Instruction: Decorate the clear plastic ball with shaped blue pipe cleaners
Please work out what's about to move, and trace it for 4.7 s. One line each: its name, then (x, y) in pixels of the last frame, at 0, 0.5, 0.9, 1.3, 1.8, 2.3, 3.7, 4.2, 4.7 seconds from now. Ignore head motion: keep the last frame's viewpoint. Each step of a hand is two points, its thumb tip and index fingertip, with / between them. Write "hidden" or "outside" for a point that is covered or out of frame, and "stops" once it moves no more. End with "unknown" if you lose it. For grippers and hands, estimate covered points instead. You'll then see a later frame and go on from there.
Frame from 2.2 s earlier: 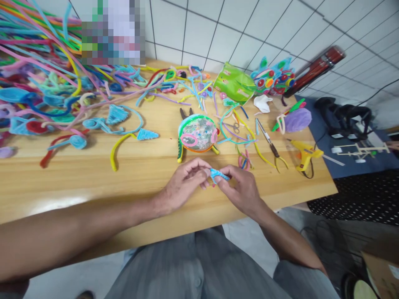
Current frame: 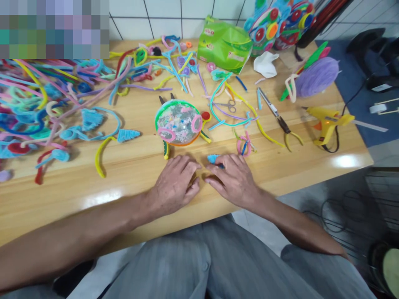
blue pipe cleaner triangle: (214, 159) (218, 164) (233, 166) (233, 166) (231, 164) (197, 180) (159, 88) (151, 98) (155, 99)
left hand: (195, 177)/(201, 170) (199, 178)/(208, 163) (207, 187)/(219, 169) (206, 186)/(214, 171) (205, 188)/(214, 175) (200, 174)/(199, 174) (180, 139)/(164, 105) (156, 111)/(158, 113) (159, 112)/(155, 112)
right hand: (208, 175)/(206, 169) (220, 165)/(220, 169) (247, 163)/(251, 165) (309, 120)/(315, 115) (236, 161)/(232, 159) (208, 174)/(205, 164) (174, 98)/(181, 104) (168, 100)/(166, 98) (176, 143)/(172, 98)

